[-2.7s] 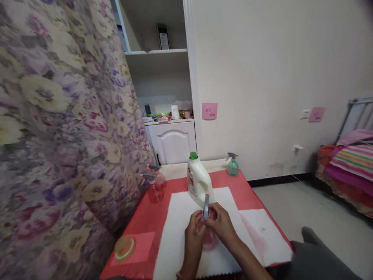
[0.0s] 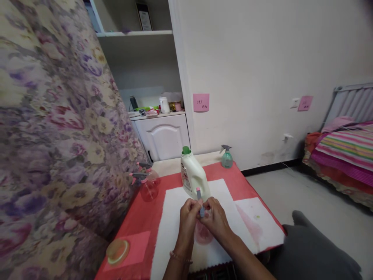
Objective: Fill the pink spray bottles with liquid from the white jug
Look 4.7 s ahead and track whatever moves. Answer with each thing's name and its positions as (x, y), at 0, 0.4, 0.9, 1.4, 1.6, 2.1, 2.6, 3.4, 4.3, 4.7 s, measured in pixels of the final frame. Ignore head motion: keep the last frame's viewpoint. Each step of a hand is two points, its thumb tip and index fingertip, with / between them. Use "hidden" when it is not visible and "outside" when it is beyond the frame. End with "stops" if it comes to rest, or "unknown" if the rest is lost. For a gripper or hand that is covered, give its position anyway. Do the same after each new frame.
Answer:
right hand: (200, 213)/(205, 212) (204, 215)/(198, 210) stops

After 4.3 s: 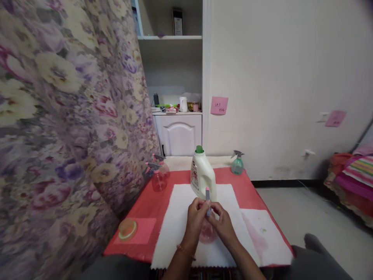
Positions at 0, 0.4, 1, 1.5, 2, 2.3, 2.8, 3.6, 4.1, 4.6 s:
pink spray bottle: (207, 230) (208, 229) (209, 229) (209, 228) (209, 225) (212, 223) (213, 223) (214, 224) stops
left hand: (211, 201)/(208, 207) (210, 201)/(208, 207) (210, 201)/(208, 207) (210, 201)/(208, 209) (201, 216)/(204, 215) (202, 221)/(205, 223) (204, 230)/(205, 222) (205, 235)/(205, 223) (195, 224)/(198, 221) (195, 224)/(198, 223)
right hand: (206, 213)/(205, 207) (207, 211)/(205, 207) (206, 214)/(205, 204) (208, 229)/(212, 206) (208, 238)/(214, 215) (215, 234)/(216, 211) (213, 240)/(219, 212) (211, 240)/(221, 210) (214, 233)/(221, 210) (213, 233)/(220, 211)

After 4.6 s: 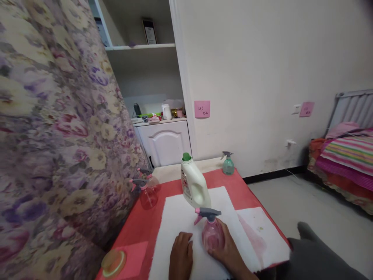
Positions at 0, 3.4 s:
pink spray bottle: (212, 234) (232, 173)
right hand: (211, 246)/(216, 220) (242, 178)/(244, 179)

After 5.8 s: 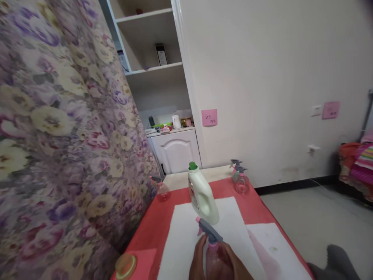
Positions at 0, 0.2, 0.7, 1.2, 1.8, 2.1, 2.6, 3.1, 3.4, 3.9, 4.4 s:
pink spray bottle: (217, 263) (219, 268) (220, 263) (215, 263) (213, 261) (214, 264) (215, 264) (216, 267) (215, 268) (214, 269) (216, 271)
gray and pink spray head with tube: (209, 232) (208, 233) (206, 233) (192, 229) (189, 230) (189, 229) (190, 229) (189, 231) (189, 232) (189, 233) (192, 231)
left hand: (214, 254)/(207, 234) (212, 246)/(212, 235) (215, 242)/(212, 236) (201, 236)/(201, 231) (197, 235)/(197, 229) (197, 236)/(196, 229) (197, 237)/(197, 230) stops
right hand: (216, 271)/(211, 242) (214, 279)/(209, 246) (216, 269)/(213, 243) outside/(211, 250) outside/(211, 250) outside/(209, 255) outside/(210, 258) outside/(211, 254) outside/(213, 251) outside/(213, 248) outside/(212, 251)

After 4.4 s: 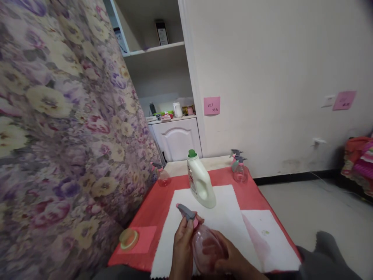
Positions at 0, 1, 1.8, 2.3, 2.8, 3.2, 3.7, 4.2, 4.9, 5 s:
pink spray bottle: (207, 248) (208, 243) (209, 241) (204, 234) (185, 220) (184, 219) (187, 219) (190, 223) (185, 221) (186, 221)
gray and pink spray head with tube: (188, 213) (158, 202) (163, 210) (166, 213) stops
white jug with green spout: (200, 181) (200, 181) (200, 181) (200, 181) (200, 181) (200, 181) (200, 181) (207, 189) (222, 205) (226, 210)
left hand: (192, 219)/(194, 214) (166, 206)/(166, 196) unknown
right hand: (217, 272)/(206, 232) (214, 267)/(212, 228) (210, 246)/(211, 229) (202, 252)/(207, 222) (188, 232)/(194, 210) (191, 221)/(192, 213) (207, 192)/(211, 187) unknown

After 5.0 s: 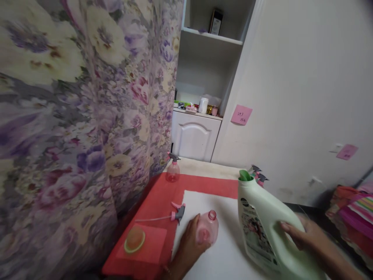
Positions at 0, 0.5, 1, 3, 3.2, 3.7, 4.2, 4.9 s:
white jug with green spout: (270, 230) (261, 242) (268, 241) (258, 222) (259, 223) (260, 223) stops
left hand: (205, 243)/(200, 216) (204, 254)/(198, 218) (202, 227)/(201, 214) unknown
right hand: (278, 223)/(286, 234) (276, 241)/(272, 246) (287, 238)/(280, 237) (264, 210)/(255, 196) unknown

